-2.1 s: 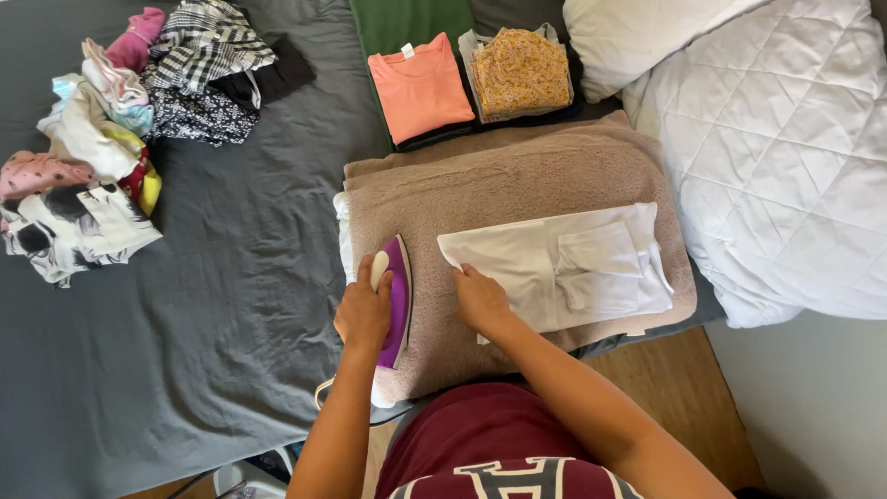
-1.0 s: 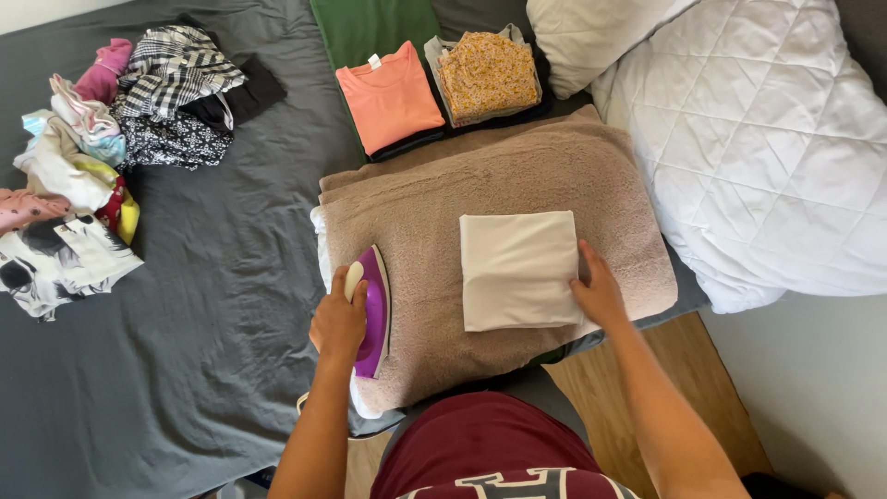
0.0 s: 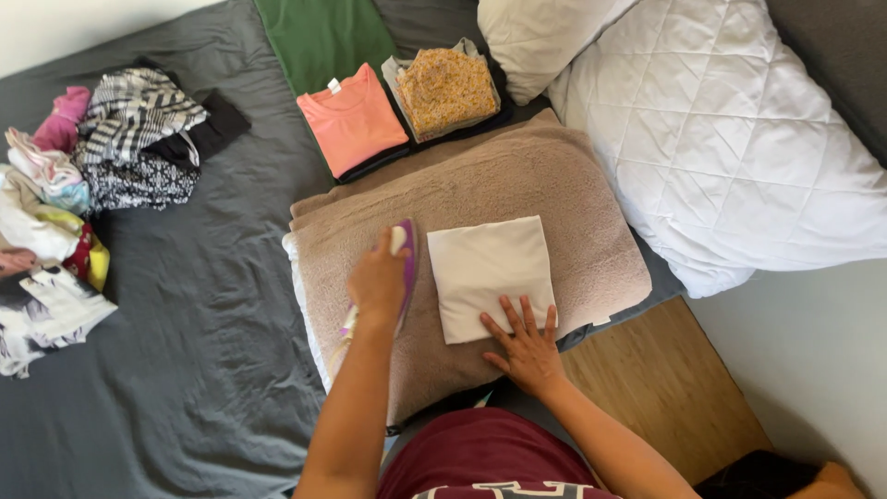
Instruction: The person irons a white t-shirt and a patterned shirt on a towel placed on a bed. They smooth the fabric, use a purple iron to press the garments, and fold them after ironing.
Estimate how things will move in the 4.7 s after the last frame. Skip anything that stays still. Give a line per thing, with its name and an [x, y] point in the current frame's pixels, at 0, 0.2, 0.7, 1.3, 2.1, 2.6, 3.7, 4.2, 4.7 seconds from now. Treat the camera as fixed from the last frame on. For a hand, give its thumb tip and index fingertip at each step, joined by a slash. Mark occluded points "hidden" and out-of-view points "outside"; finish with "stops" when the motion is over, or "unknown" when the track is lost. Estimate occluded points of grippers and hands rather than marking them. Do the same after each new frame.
purple and white iron: [394, 274] [373, 281] [341, 299] [341, 299] [340, 306] [440, 302] [429, 317] [461, 314] [402, 320]
white t-shirt: [492, 277] [492, 277] [483, 279] [406, 205] [452, 276] [461, 266] stops
left hand: [406, 249]/[387, 229] [391, 256]/[370, 237] [448, 296]/[411, 284] [441, 249]/[453, 237] [341, 297]/[306, 281] [433, 280]/[386, 275] [446, 320]/[434, 290] [476, 312]/[464, 283] [404, 299]/[372, 291]
right hand: [484, 358]/[482, 317] [490, 361]/[485, 319] [541, 322]/[538, 302] [496, 151]/[442, 189] [488, 261]/[492, 251] [488, 253]/[496, 249] [494, 243]/[498, 249] stops

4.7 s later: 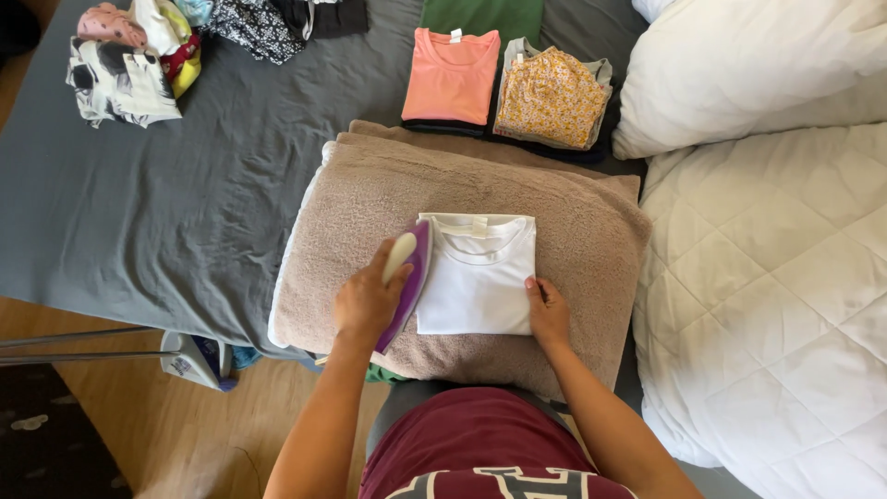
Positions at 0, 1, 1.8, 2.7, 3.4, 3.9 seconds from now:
purple and white iron: [401, 281] [437, 269] [432, 245] [359, 238] stops
white t-shirt: [475, 274] [482, 274] [479, 277] [472, 280] [422, 83] [434, 115]
left hand: [414, 266]/[394, 242] [461, 282]/[471, 249] [453, 233]/[434, 206] [441, 295]/[409, 284] [379, 66]/[378, 52] [393, 113]/[380, 92]
right hand: [529, 278]/[527, 282] [521, 288]/[529, 284] [515, 286]/[525, 288] [492, 296]/[506, 270] [448, 93]/[471, 72] [465, 138]/[480, 124]

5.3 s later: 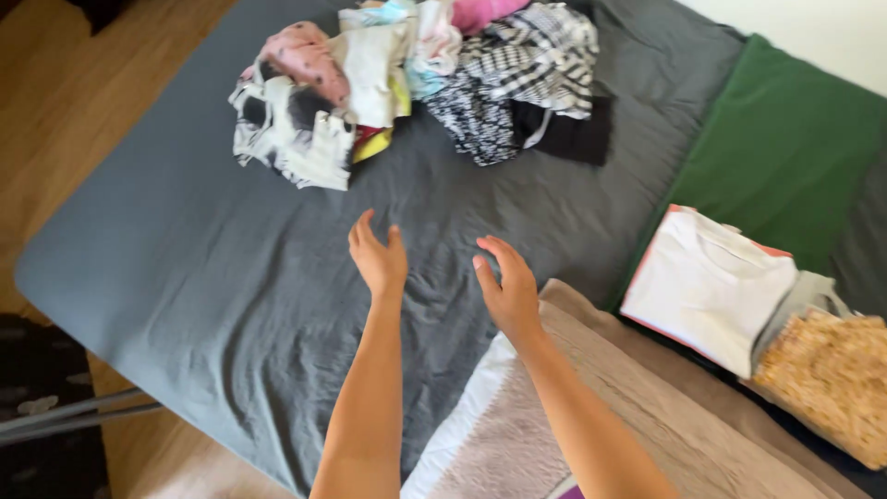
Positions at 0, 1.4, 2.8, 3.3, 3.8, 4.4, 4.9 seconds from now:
cream shirt with black flower print: [291, 132] [583, 407] outside outside outside outside outside
left hand: [396, 233]/[374, 214] [561, 390]/[541, 345] outside/[726, 488] outside outside outside outside
right hand: [477, 261]/[478, 242] [593, 376]/[607, 364] outside outside outside outside unknown

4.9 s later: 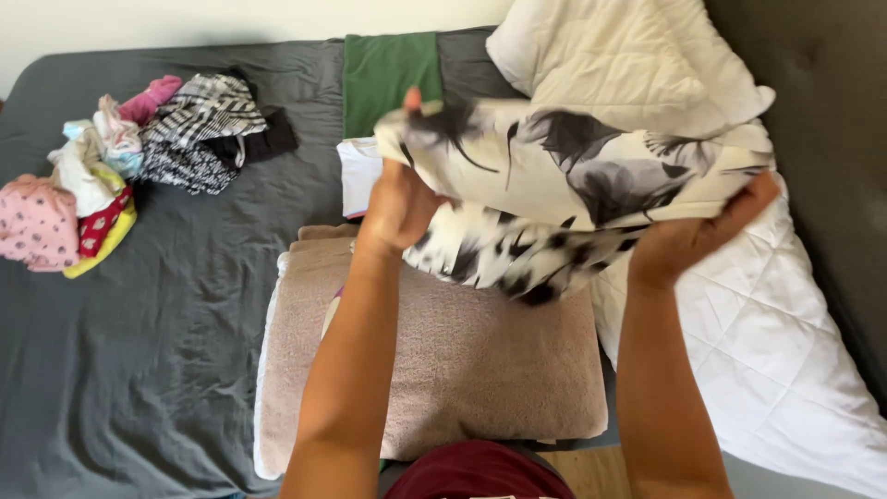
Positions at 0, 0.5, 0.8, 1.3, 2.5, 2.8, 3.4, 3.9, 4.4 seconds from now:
purple and white iron: [333, 310] [333, 310] [333, 310] [333, 310] [333, 310] [294, 330] [239, 313] [184, 320] [203, 335]
cream shirt with black flower print: [561, 194] [451, 240] [439, 235] [436, 242] [464, 299] [452, 288] [438, 282] [445, 273] [445, 273]
left hand: [392, 130]/[417, 95] [317, 223]/[302, 222] [394, 356]/[398, 325] [364, 324]/[367, 316] [385, 249]/[360, 204] [354, 351]/[317, 302] [266, 335]/[242, 298] [219, 333]/[203, 307] [230, 340]/[212, 319]
right hand: [720, 184]/[731, 162] [396, 374]/[400, 361] [485, 311]/[460, 309] [546, 283]/[559, 298] [474, 239]/[495, 206] [409, 420]/[397, 362] [433, 370]/[424, 345] [317, 350]/[303, 335] [323, 344]/[300, 341]

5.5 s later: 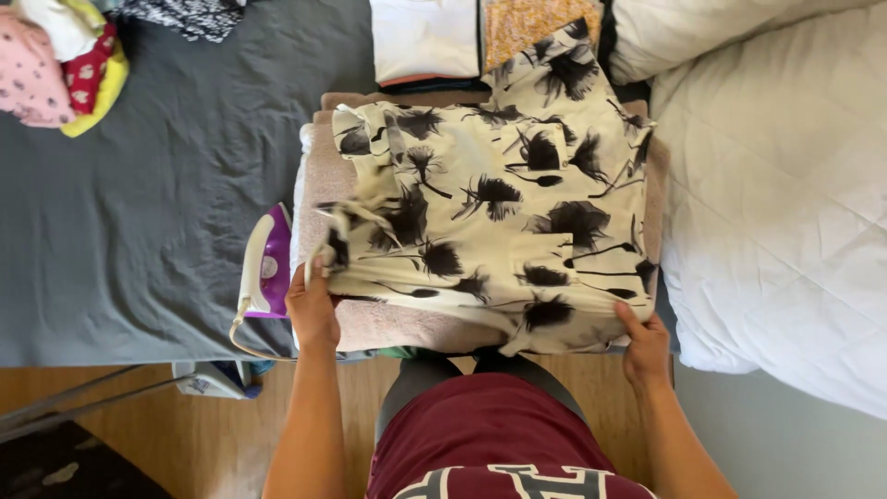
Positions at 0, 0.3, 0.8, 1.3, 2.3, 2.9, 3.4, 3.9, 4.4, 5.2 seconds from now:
purple and white iron: [266, 263] [266, 263] [266, 263] [266, 263] [261, 253] [247, 216] [376, 234] [395, 235] [486, 240] [578, 258]
cream shirt with black flower print: [492, 215] [489, 210] [455, 155] [485, 110] [477, 173] [477, 173] [477, 173] [496, 180] [518, 183] [531, 177]
left hand: [316, 257]/[320, 257] [392, 306]/[376, 304] [277, 130]/[280, 132] [311, 171]/[277, 148] [296, 266]/[274, 248] [260, 216]/[231, 198] [402, 230]/[404, 203] [413, 238]/[410, 209] [508, 248]/[506, 221] [614, 274]/[614, 247]
right hand: [618, 307]/[629, 300] [570, 332]/[570, 320] [610, 127]/[601, 101] [640, 198]/[641, 166] [420, 283]/[408, 250] [425, 259]/[421, 232] [522, 262]/[529, 229] [632, 232]/[650, 242] [650, 235]/[632, 246] [669, 250]/[667, 254]

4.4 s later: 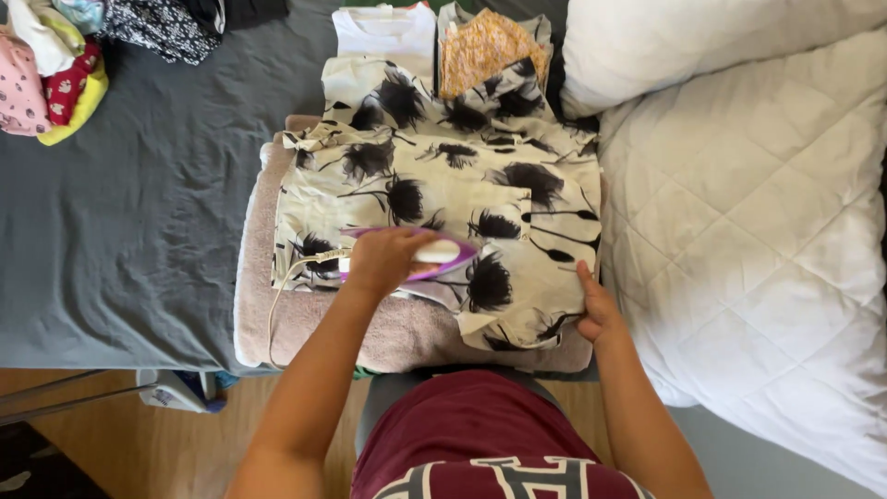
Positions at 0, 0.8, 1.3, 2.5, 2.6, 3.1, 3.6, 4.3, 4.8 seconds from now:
purple and white iron: [410, 255] [505, 276] [491, 269] [443, 254] [425, 249] [390, 247] [390, 247] [390, 247] [407, 238]
cream shirt with black flower print: [443, 201] [455, 195] [456, 191] [469, 184] [473, 181] [470, 186] [457, 188] [455, 188] [478, 183]
left hand: [433, 264]/[434, 237] [540, 293]/[540, 267] [526, 288]/[528, 260] [470, 262]/[478, 232] [445, 252]/[451, 222] [504, 335]/[486, 300] [461, 297]/[470, 298] [473, 321]/[463, 303] [445, 247]/[430, 218]
right hand: [574, 256]/[565, 267] [597, 272]/[597, 276] [573, 301]/[603, 276] [550, 332]/[556, 307] [553, 330]/[558, 310] [558, 326]/[568, 315] [567, 325]/[573, 322] [560, 328]/[556, 327] [597, 329]/[579, 348]

